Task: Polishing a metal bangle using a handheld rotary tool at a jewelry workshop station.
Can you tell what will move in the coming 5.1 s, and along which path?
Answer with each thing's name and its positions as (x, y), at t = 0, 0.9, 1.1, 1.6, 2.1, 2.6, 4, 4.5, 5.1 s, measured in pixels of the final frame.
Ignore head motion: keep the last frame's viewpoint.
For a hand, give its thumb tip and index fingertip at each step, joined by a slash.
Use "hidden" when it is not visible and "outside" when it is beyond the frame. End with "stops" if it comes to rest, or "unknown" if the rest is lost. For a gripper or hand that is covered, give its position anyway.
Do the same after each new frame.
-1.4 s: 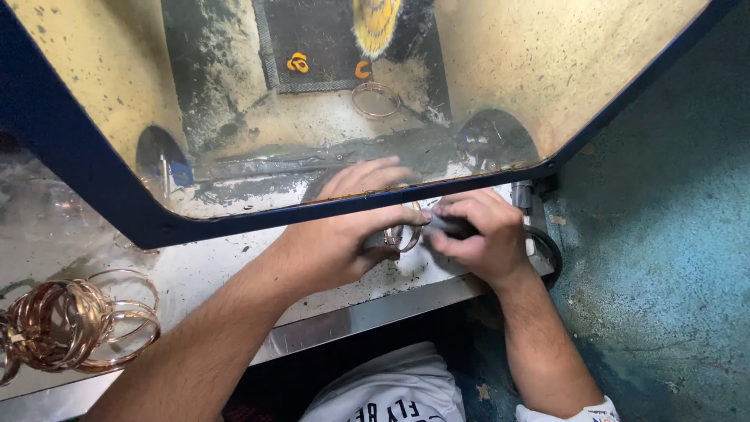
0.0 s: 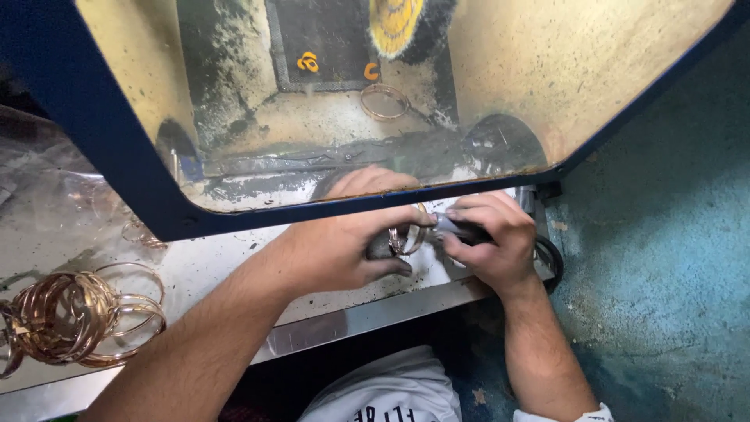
gray handheld rotary tool: (462, 230) (458, 237) (459, 224) (460, 224) (458, 237) (499, 224) (452, 233) (456, 240) (466, 227)
left hand: (409, 279)/(425, 229) (403, 273)/(427, 226) (407, 271)/(424, 222) (405, 276)/(424, 223) (404, 270)/(427, 229) (399, 272)/(426, 229) (406, 260)/(434, 230) (403, 259)/(436, 229) (413, 259)/(435, 208)
right hand: (443, 231)/(450, 213) (436, 239)/(443, 225) (440, 229)/(449, 211) (440, 228)/(449, 212) (439, 236)/(442, 224) (489, 228)/(503, 213) (430, 237)/(442, 217) (425, 251)/(441, 226) (448, 230)/(466, 210)

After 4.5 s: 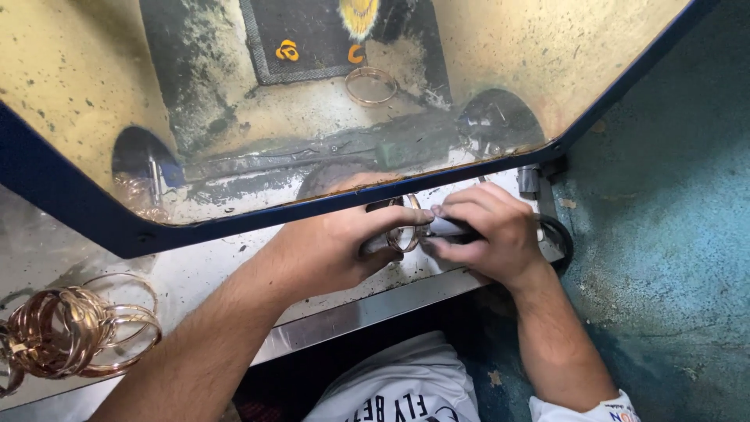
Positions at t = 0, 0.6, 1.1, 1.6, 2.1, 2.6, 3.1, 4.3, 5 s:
gray handheld rotary tool: (454, 227) (463, 213) (451, 212) (451, 211) (452, 212) (451, 213) (451, 211) (479, 200) (455, 213)
rose-gold bangle: (404, 225) (403, 221) (403, 216) (402, 215) (402, 215) (402, 214) (402, 212) (383, 210) (404, 216)
left hand: (395, 252)/(428, 219) (406, 251)/(424, 197) (403, 241)/(402, 195) (405, 240)/(406, 187) (402, 235)/(406, 191) (407, 239)/(404, 190) (406, 241)/(406, 192) (378, 221)/(362, 225) (410, 245)/(405, 193)
right hand: (422, 241)/(437, 214) (445, 217)/(461, 195) (436, 214)/(440, 197) (430, 213)/(441, 197) (439, 215)/(443, 197) (436, 217)/(440, 197) (436, 213)/(445, 195) (459, 199)/(484, 183) (441, 217)/(444, 198)

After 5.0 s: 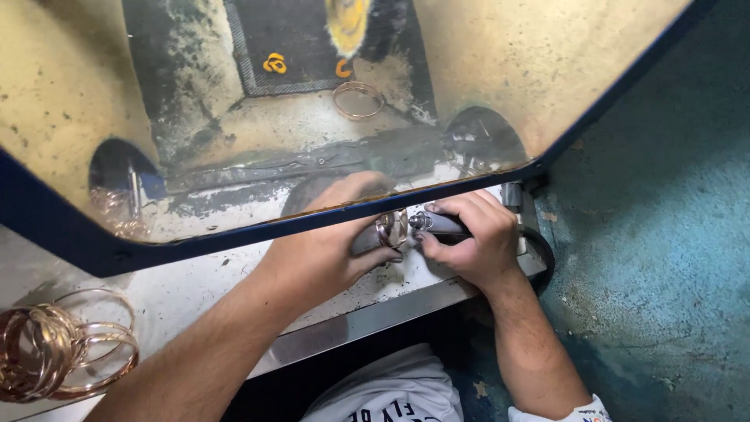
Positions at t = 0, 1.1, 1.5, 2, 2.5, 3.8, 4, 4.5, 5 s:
gray handheld rotary tool: (443, 224) (438, 225) (438, 226) (438, 226) (440, 223) (436, 227) (452, 225) (453, 244) (477, 262)
rose-gold bangle: (393, 227) (394, 229) (395, 229) (395, 229) (395, 228) (391, 229) (394, 228) (404, 229) (432, 239)
left hand: (399, 256)/(394, 205) (395, 250)/(400, 200) (398, 253)/(402, 201) (398, 251)/(400, 200) (397, 249)/(397, 201) (396, 252)/(397, 205) (393, 259)/(405, 202) (372, 234)/(415, 194) (381, 236)/(414, 214)
right hand: (429, 227)/(432, 209) (422, 225)/(429, 210) (420, 229)/(427, 210) (418, 226)/(426, 210) (425, 225)/(429, 208) (417, 228)/(424, 211) (427, 226)/(455, 205) (412, 247)/(429, 225) (437, 263)/(447, 248)

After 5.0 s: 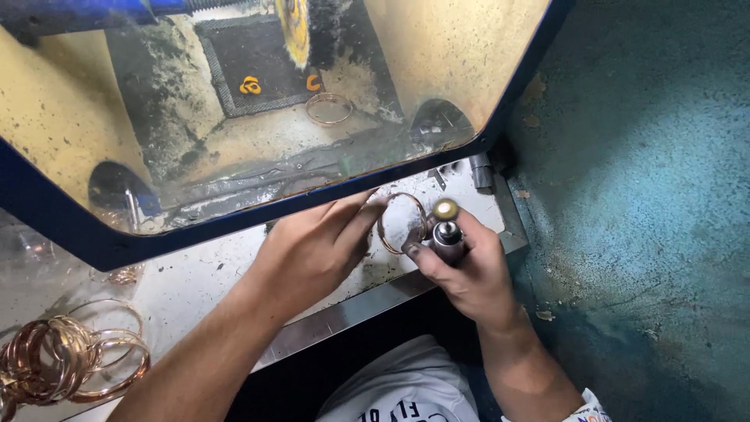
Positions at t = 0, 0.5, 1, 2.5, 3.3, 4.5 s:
gray handheld rotary tool: (446, 239) (454, 249) (442, 256) (466, 266) (463, 262) (426, 224)
rose-gold bangle: (402, 223) (407, 225) (397, 227) (400, 267) (398, 258) (363, 215)
left hand: (355, 226)/(379, 200) (368, 245)/(371, 219) (366, 241)/(365, 228) (378, 268)/(386, 274) (368, 254)/(379, 256) (365, 233)/(368, 195)
right hand: (410, 245)/(419, 231) (412, 253)/(423, 239) (409, 262)/(417, 246) (422, 279)/(424, 259) (421, 269)/(427, 252) (412, 225)/(421, 209)

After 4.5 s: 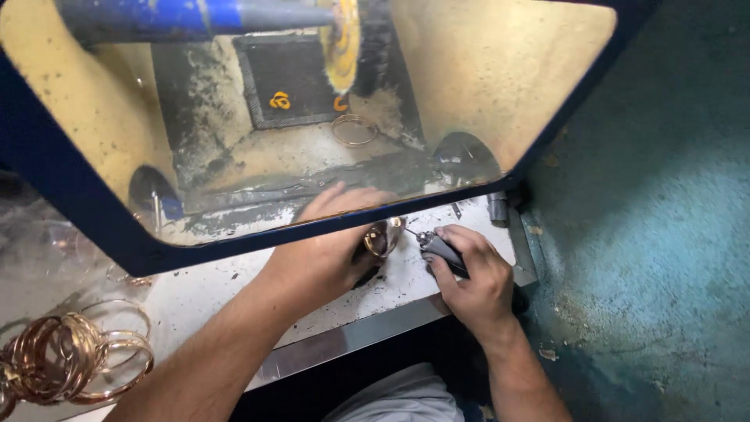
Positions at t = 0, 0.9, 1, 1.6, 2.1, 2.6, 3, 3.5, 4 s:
gray handheld rotary tool: (444, 252) (423, 237) (423, 238) (442, 231) (428, 239) (436, 243) (475, 237) (473, 235) (479, 233)
rose-gold bangle: (383, 237) (377, 246) (378, 246) (377, 247) (386, 246) (387, 244) (382, 258) hidden hidden
left hand: (382, 255)/(392, 218) (383, 264)/(405, 220) (384, 263)/(405, 219) (383, 273)/(401, 224) (384, 263)/(407, 215) (380, 273)/(405, 228) (389, 274)/(414, 244) outside (340, 326)/(367, 304)
right hand: (430, 251)/(441, 237) (406, 243)/(418, 229) (402, 246)/(419, 230) (423, 237)/(444, 216) (410, 239)/(420, 225) (415, 252)/(430, 226) (452, 237)/(470, 224) (453, 238)/(472, 220) (458, 231)/(477, 217)

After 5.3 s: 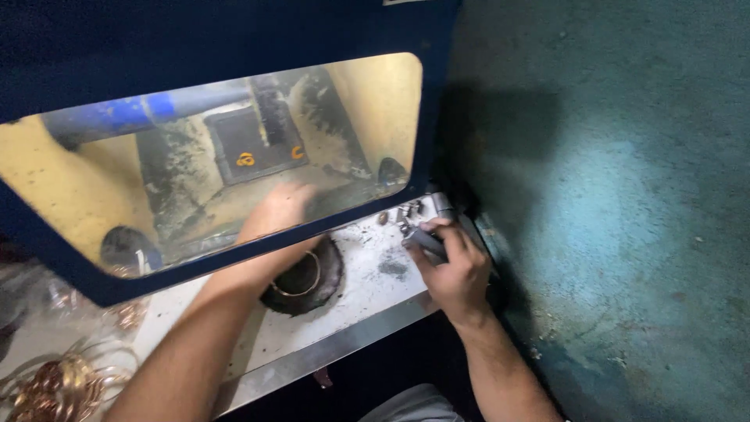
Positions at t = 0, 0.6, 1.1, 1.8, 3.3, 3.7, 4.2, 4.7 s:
gray handheld rotary tool: (427, 243) (426, 245) (427, 242) (423, 234) (393, 242) (379, 254) (369, 252) (374, 265)
rose-gold bangle: (295, 273) (295, 273) (295, 273) (295, 273) (321, 260) (314, 264) (318, 267) (318, 271)
left hand: (326, 226)/(320, 195) (354, 194)/(341, 182) (326, 214)/(340, 166) (347, 219)/(334, 177) (328, 293)/(329, 237) (329, 285)/(327, 235) (333, 286)/(329, 239) (329, 286)/(328, 245)
right hand: (405, 241)/(425, 229) (406, 245)/(420, 237) (408, 245)/(424, 232) (410, 236)/(422, 224) (382, 253)/(393, 225) (369, 261)/(377, 246) (352, 260)/(364, 245) (366, 272)/(364, 257)

